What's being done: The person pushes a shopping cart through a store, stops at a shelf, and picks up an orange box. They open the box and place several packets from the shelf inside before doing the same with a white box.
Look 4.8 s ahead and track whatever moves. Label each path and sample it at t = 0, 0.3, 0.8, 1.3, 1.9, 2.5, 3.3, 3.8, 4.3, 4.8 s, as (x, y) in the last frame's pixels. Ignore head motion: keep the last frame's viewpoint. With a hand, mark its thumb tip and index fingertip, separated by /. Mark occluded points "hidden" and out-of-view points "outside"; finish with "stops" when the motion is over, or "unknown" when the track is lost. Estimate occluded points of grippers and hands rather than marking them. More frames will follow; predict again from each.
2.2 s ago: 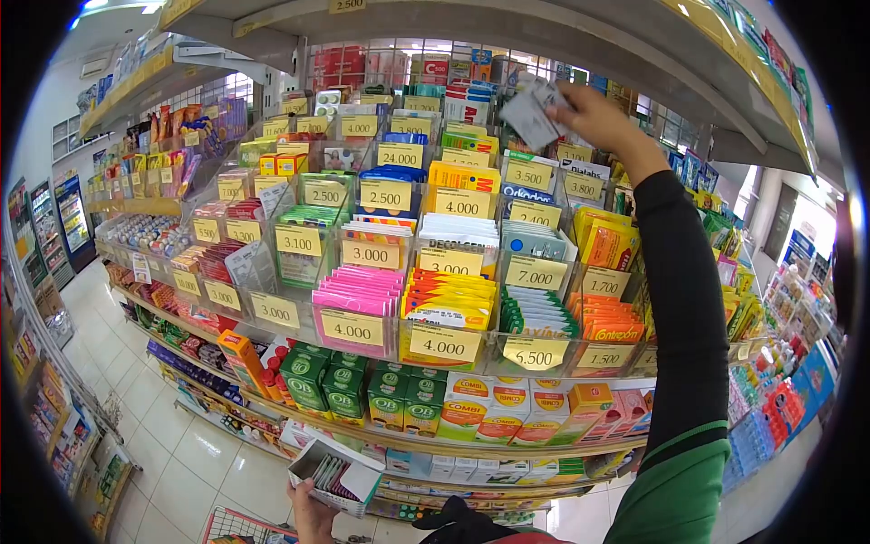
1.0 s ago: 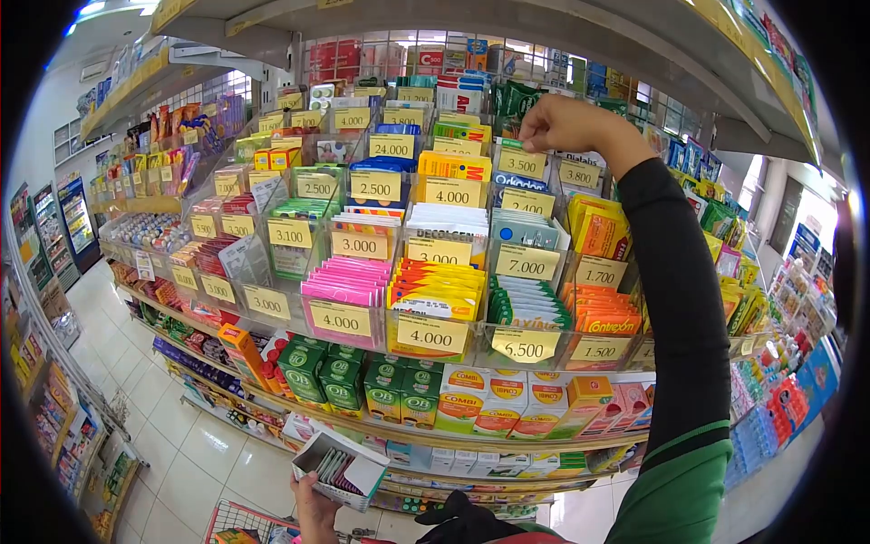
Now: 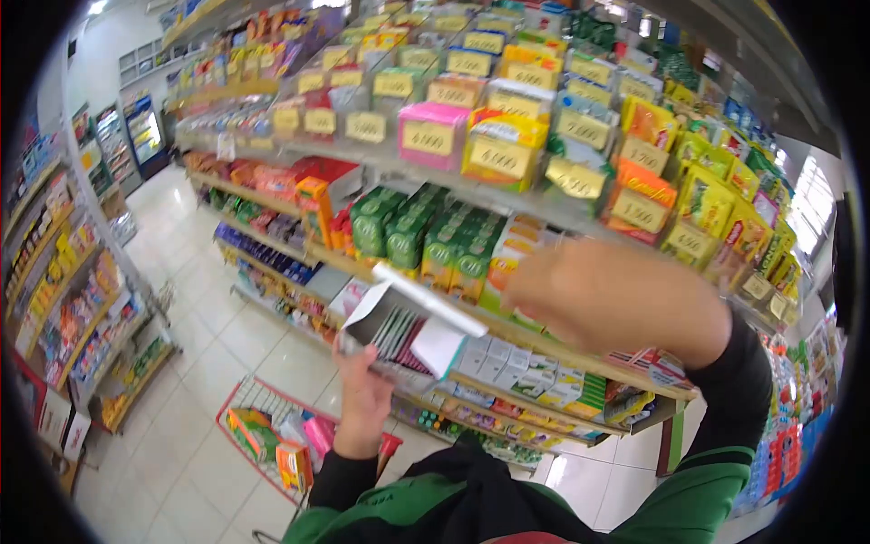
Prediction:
open white carton: (405, 335) (438, 345) (470, 359) (483, 359) (432, 361) (397, 352) (392, 354) stops
white, green and red medicine packet: hidden hidden hidden hidden (643, 9) (600, 39) hidden hidden hidden hidden
left hand: (374, 350)/(359, 317) (405, 368)/(372, 328) (453, 379)/(411, 332) (465, 373)/(424, 333) (400, 366)/(406, 340) (368, 354)/(366, 338) (363, 356)/(363, 335) (353, 359)/(349, 346) (352, 362)/(350, 346) (368, 373)/(344, 347)
right hand: (554, 293)/(528, 283) (493, 365)/(469, 352) (492, 344)/(485, 335) (499, 334)/(487, 325) outside (602, 29)/(596, 15) (564, 40)/(569, 48) (542, 28)/(563, 45) (566, 14)/(587, 30) (421, 406)/(406, 402)

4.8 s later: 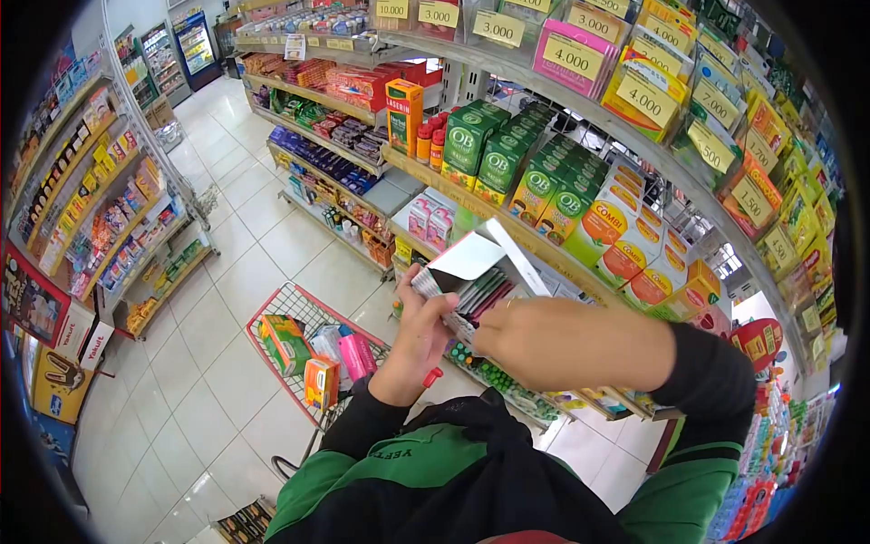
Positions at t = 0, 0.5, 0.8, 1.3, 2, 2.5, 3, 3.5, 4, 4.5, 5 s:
open white carton: (472, 283) (506, 336) (518, 352) (514, 333) (526, 302) (500, 273) (494, 269) (494, 274) (475, 275) (486, 321) (496, 325)
white, green and red medicine packet: hidden hidden (505, 325) (513, 296) (722, 120) (734, 23) hidden hidden hidden hidden hidden
left hand: (452, 298)/(421, 265) (488, 348)/(455, 289) (489, 351)/(473, 293) (492, 323)/(476, 280) (497, 292)/(485, 265) (468, 270)/(476, 254) (461, 266)/(469, 248) (465, 273)/(469, 253) (452, 281)/(426, 256) (457, 326)/(421, 285) (473, 329)/(438, 287)
right hand: (519, 347)/(503, 339) (528, 321)/(523, 314) (526, 323)/(521, 315) (545, 287)/(538, 279) (744, 144)/(748, 108) (746, 24)/(744, 10) (721, 41)/(712, 27) (731, 36)/(715, 32) (575, 299)/(563, 295) (496, 301)/(486, 295) (511, 303)/(508, 298)

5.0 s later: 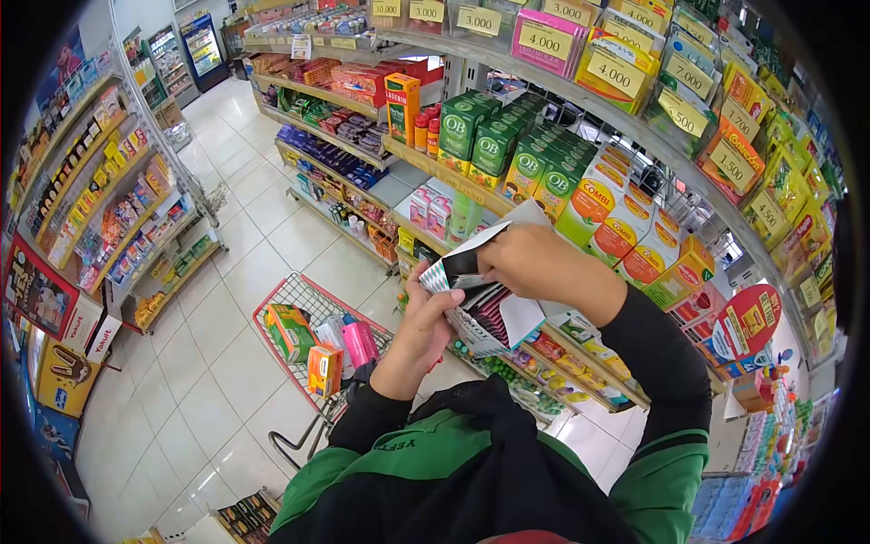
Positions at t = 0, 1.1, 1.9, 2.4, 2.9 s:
open white carton: (485, 295) (508, 301) (510, 305) (504, 284) (494, 282)
white, green and red medicine packet: hidden hidden (497, 291) (505, 251) hidden
left hand: (460, 295)/(431, 261) (483, 297)/(462, 252) (480, 295)/(475, 255) (478, 273)/(482, 245) (462, 267)/(480, 253)
right hand: (498, 271)/(495, 267) (519, 289)/(503, 273) (505, 290)/(502, 276) (532, 252)/(521, 245) unknown

